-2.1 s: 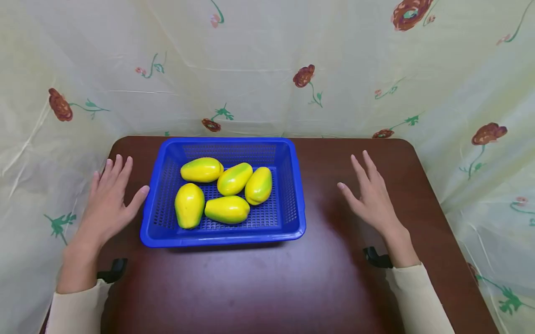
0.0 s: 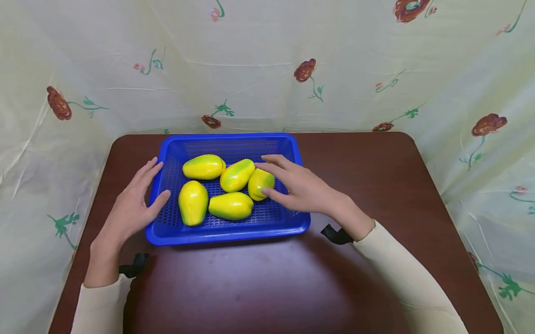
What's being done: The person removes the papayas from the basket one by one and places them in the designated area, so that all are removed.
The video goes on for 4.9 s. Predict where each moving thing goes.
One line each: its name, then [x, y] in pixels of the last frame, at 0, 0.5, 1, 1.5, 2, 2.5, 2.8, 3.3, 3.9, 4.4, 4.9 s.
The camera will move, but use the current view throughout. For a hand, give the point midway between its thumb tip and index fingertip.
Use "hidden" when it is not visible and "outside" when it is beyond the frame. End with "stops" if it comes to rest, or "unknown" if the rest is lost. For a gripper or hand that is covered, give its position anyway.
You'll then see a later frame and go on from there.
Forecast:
yellow-green papaya: [231, 206] [231, 206] [231, 206] [231, 206] [227, 207] [225, 209] [226, 209] [232, 202] [246, 190] [265, 173] [293, 162]
right hand: [257, 180] [239, 191] [231, 196] [219, 204] [217, 211] [216, 212] [217, 212] [224, 206] [240, 193] [261, 172] [289, 159]

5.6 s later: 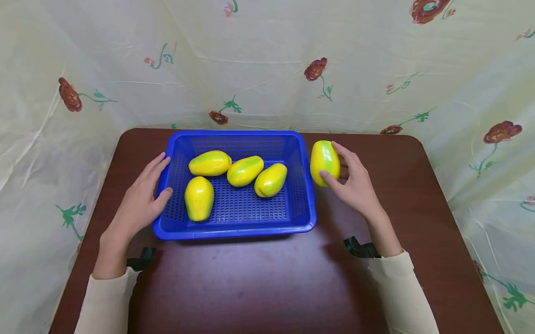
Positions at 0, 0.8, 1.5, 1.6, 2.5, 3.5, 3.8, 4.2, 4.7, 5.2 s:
yellow-green papaya: [324, 163] [329, 172] stops
right hand: [326, 158] [330, 166] [330, 169] [330, 169] [333, 170] [334, 165] [329, 162] [313, 160] [287, 167] [270, 176]

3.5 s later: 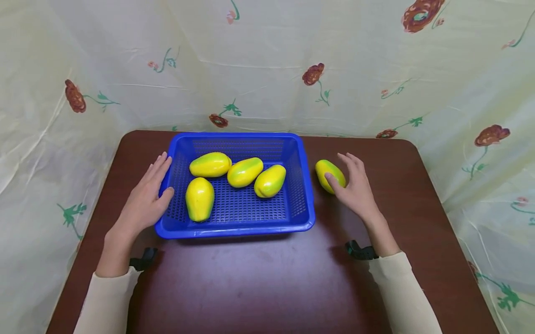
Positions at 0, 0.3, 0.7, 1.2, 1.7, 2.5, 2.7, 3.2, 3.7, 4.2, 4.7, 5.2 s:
yellow-green papaya: [270, 181] [270, 181] [270, 181] [270, 181] [270, 181] [267, 182] [267, 182] [269, 186] [266, 187] [264, 190] [262, 190] [263, 186]
right hand: [332, 166] [327, 162] [312, 160] [286, 167] [270, 176] [259, 189] [261, 190] [264, 188] [258, 191] [257, 190] [256, 191] [257, 187]

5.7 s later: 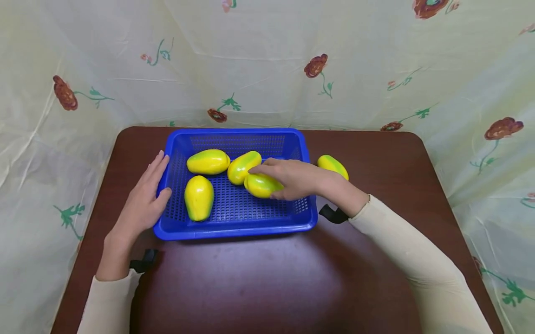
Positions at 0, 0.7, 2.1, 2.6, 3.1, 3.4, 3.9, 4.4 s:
yellow-green papaya: [264, 185] [265, 186] [267, 187] [268, 185] [274, 182] [279, 178] [324, 157] [359, 154]
right hand: [258, 185] [259, 186] [260, 187] [261, 184] [264, 180] [272, 175] [322, 151] [359, 149]

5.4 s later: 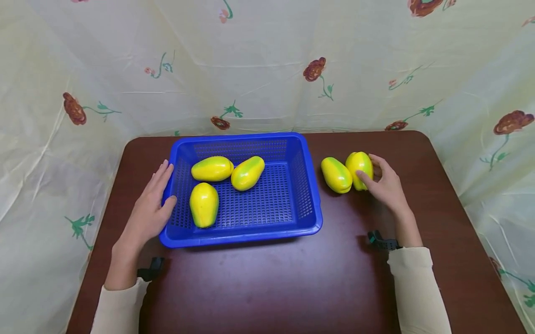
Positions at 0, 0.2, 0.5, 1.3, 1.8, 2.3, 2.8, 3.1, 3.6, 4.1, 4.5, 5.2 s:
right hand: [365, 164] [363, 165] [362, 163] [365, 158] [349, 156] [330, 157] [317, 157] [304, 156] [285, 162] [272, 166] [263, 167] [247, 172]

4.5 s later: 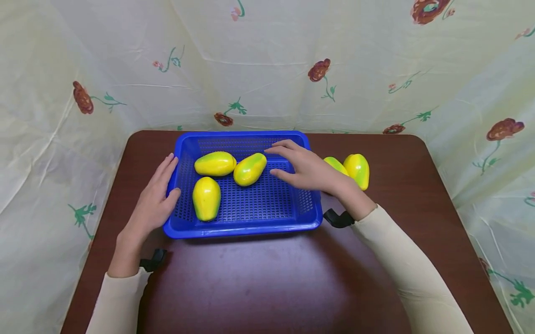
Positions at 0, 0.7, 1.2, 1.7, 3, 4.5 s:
right hand: [267, 163] [251, 167] [240, 173] [238, 177] [241, 177] [250, 172]

